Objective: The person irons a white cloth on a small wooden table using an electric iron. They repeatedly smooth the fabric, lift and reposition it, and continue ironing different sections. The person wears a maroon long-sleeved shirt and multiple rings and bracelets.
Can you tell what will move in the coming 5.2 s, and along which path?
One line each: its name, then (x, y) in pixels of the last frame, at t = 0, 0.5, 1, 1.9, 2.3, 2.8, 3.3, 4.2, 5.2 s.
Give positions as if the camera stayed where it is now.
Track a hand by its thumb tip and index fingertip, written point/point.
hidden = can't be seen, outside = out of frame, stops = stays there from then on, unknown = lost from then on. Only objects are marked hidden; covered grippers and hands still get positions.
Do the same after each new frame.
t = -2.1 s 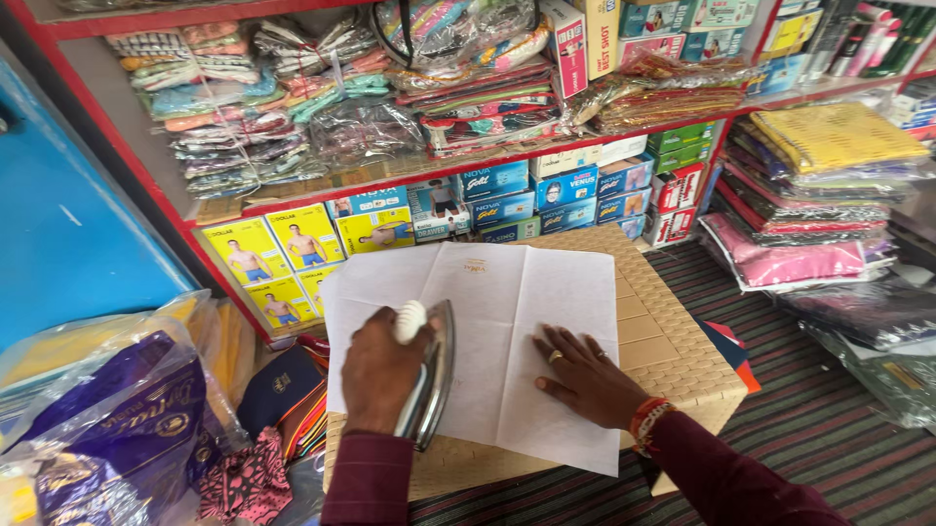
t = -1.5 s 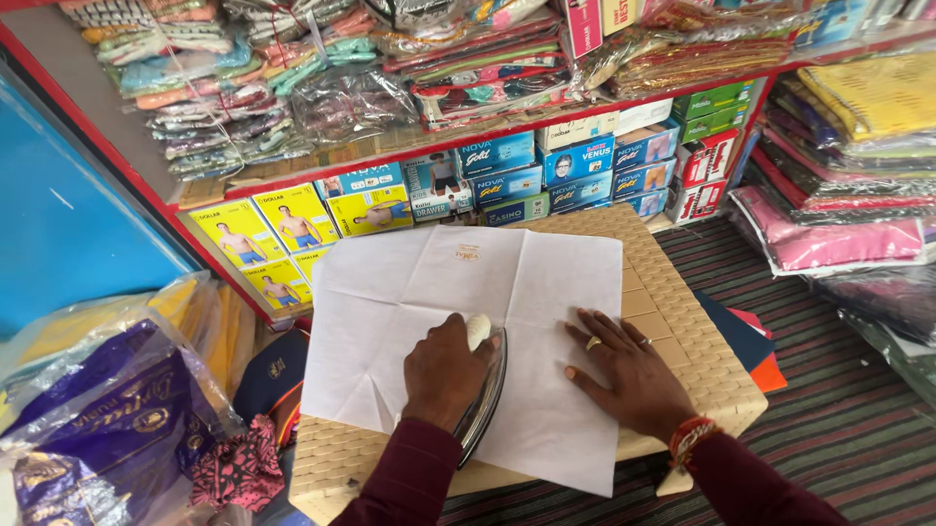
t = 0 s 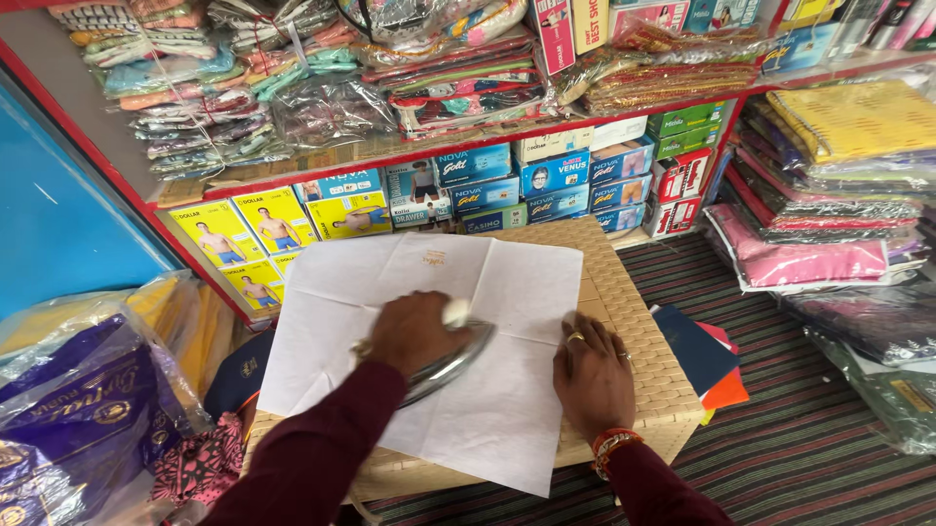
electric iron with white handle: (431, 358) (440, 344) (480, 387) (435, 358) (426, 361) (427, 365) (451, 375) (490, 357) (474, 420)
left hand: (476, 334)/(451, 317) (481, 335)/(460, 310) (520, 374)/(499, 347) (462, 318)/(433, 316) (449, 314)/(419, 316) (449, 323)/(417, 322) (477, 337)/(444, 331) (524, 329)/(499, 316) (509, 428)/(497, 394)
right hand: (565, 345)/(569, 328) (590, 349)/(574, 322) (582, 343)/(573, 325) (545, 350)/(550, 320) (524, 362)/(529, 324) (530, 364)/(535, 332) (545, 355)/(550, 338) (579, 349)/(570, 336) (549, 347)/(561, 333)

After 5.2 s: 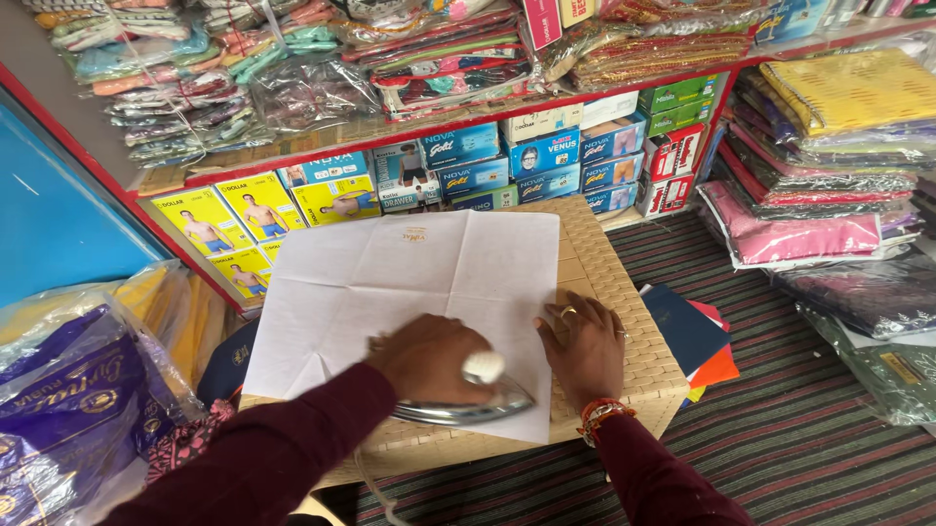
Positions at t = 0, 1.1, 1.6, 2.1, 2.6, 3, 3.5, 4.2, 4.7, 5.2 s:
electric iron with white handle: (461, 394) (418, 345) (440, 363) (450, 361) (482, 326) (462, 324) (463, 392) (314, 310) (286, 311) (360, 350)
white cloth: (409, 314) (409, 314) (409, 314) (409, 314) (409, 314) (409, 314) (409, 314) (371, 321) (337, 335) (363, 341)
left hand: (496, 402)/(484, 370) (457, 322)/(430, 308) (481, 338)/(454, 322) (484, 341)/(457, 329) (520, 303)/(495, 294) (498, 300)/(467, 291) (497, 377)/(471, 357) (328, 266)/(293, 289) (297, 269)/(261, 287) (376, 306)/(347, 312)
right hand: (537, 323)/(550, 309) (553, 320)/(553, 304) (551, 321)/(551, 306) (553, 319)/(554, 307) (564, 326)/(567, 304) (578, 331)/(581, 290) (575, 327)/(581, 298) (387, 401)/(389, 344) (331, 430)/(345, 369) (488, 309)/(510, 272)

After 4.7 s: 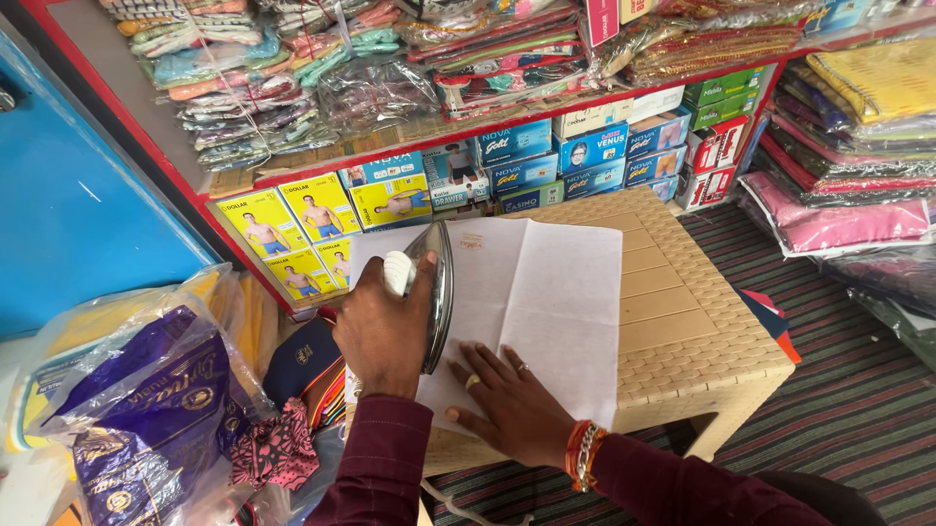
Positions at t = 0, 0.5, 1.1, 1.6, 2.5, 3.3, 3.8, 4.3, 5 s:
electric iron with white handle: (420, 300) (472, 339) (515, 273) (514, 293) (541, 262) (580, 287) (583, 261) (584, 288) (572, 308)
left hand: (434, 258)/(392, 277) (487, 295)/(454, 302) (532, 234)/(504, 237) (532, 252)/(501, 255) (560, 225)/(533, 224) (599, 248)/(570, 248) (601, 223)/(575, 222) (600, 248)/(573, 246) (587, 270)/(562, 266)
right hand: (455, 416)/(456, 358) (578, 298)/(594, 263) (599, 289)/(616, 265) (604, 287)/(609, 265) (609, 286)/(614, 259) (616, 285)/(621, 255) (627, 285)/(632, 255) (641, 283)/(636, 265) (612, 274)/(626, 245)

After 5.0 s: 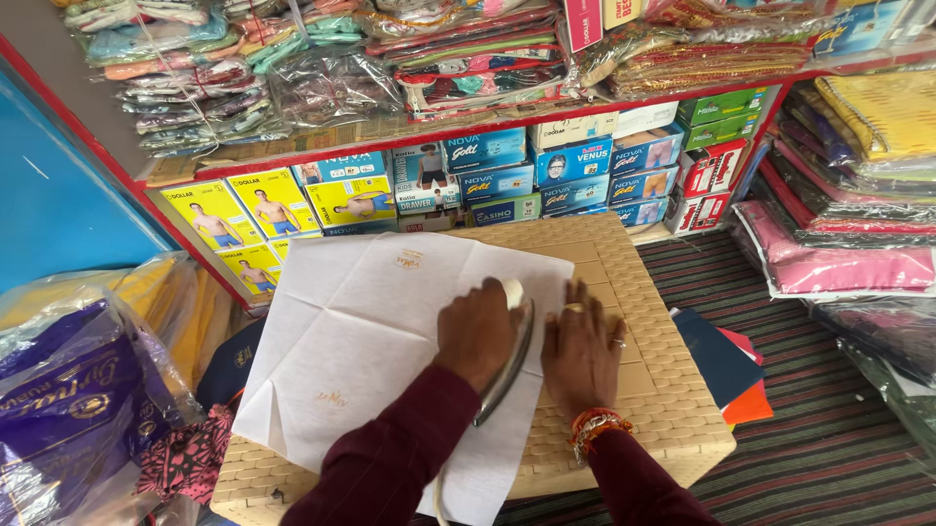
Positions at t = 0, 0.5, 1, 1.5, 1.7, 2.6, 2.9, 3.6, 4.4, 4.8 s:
electric iron with white handle: (502, 351) (464, 311) (465, 285) (450, 325) (448, 278) (448, 344) (457, 356) (480, 436) (175, 395) (110, 384)
white cloth: (402, 354) (402, 354) (402, 354) (402, 354) (402, 354) (402, 354) (402, 354) (404, 350) (394, 376) (394, 376)
left hand: (522, 309)/(497, 301) (486, 266)/(453, 264) (483, 239)/(457, 237) (468, 284)/(437, 281) (462, 234)/(430, 231) (464, 302)/(424, 295) (474, 310)/(429, 311) (511, 386)/(483, 365) (195, 312)/(196, 327) (115, 312)/(132, 312)
right hand: (552, 316)/(573, 282) (532, 326)/(538, 298) (528, 327)/(543, 292) (524, 329)/(538, 294) (525, 326)/(538, 290) (531, 344)/(552, 306) (545, 346)/(555, 310) (570, 323)/(558, 304) (385, 415)/(386, 362) (273, 506)/(275, 425)

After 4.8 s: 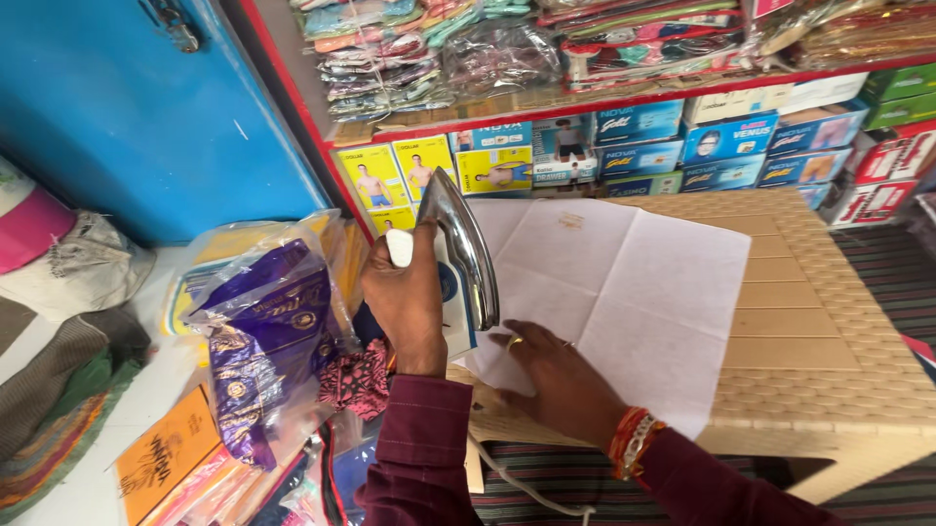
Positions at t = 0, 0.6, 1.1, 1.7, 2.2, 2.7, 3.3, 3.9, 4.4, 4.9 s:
electric iron with white handle: (455, 267) (413, 260) (431, 265) (478, 268) (461, 270) (463, 280) stops
white cloth: (585, 304) (583, 288) (656, 275) (703, 288) (695, 279) (707, 284) (733, 264) (756, 234) (778, 271) (747, 333)
left hand: (424, 222)/(424, 226) (386, 225)/(391, 239) (401, 227)/(403, 239) (437, 232)/(438, 231) (403, 248)/(423, 264) (403, 263)/(419, 270) (492, 242)/(439, 242) (684, 305)/(653, 269) (646, 265)/(650, 241) (699, 289)/(675, 232)
right hand: (501, 395)/(497, 335) (512, 326)/(510, 319) (737, 280)/(739, 275) (609, 329)/(587, 285) (580, 320)/(577, 300) (603, 272)/(608, 270) (675, 227)/(666, 224) (760, 227)/(715, 215) (882, 196)/(791, 189) (768, 224)/(709, 216)

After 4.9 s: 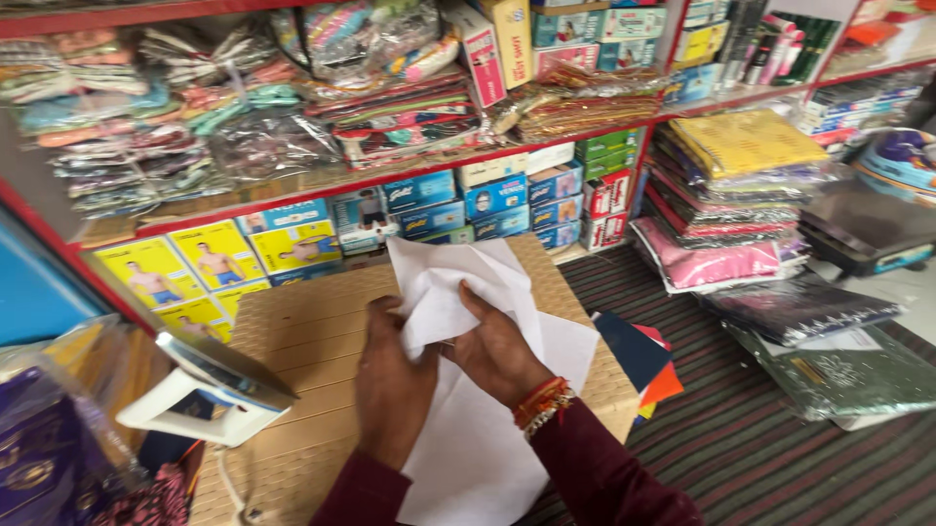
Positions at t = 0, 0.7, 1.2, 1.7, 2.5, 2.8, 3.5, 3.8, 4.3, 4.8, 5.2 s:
electric iron with white handle: (209, 392) (209, 392) (209, 392) (209, 392) (209, 392) (209, 392) (209, 392) (209, 392) (213, 378) (288, 396) (365, 401)
white cloth: (475, 373) (471, 347) (484, 227) (468, 300) (485, 322) (467, 338) (457, 356) stops
left hand: (431, 344)/(401, 300) (399, 367)/(379, 347) (363, 194)/(375, 158) (362, 387)/(383, 371) (353, 414)/(358, 407) (350, 419)/(356, 412) (343, 421)/(341, 411) (196, 374)/(74, 357) (186, 362)/(187, 358) (295, 354)/(262, 359) (376, 347)/(347, 355)
right hand: (464, 282)/(429, 281) (535, 242)/(508, 234) (602, 225)/(597, 213) (575, 309)/(566, 296) (683, 317)/(734, 332) (682, 295)/(750, 293) (374, 441)/(357, 423) (360, 445)/(331, 415) (351, 454)/(321, 413) (378, 401)/(378, 352) (408, 369)/(407, 338)

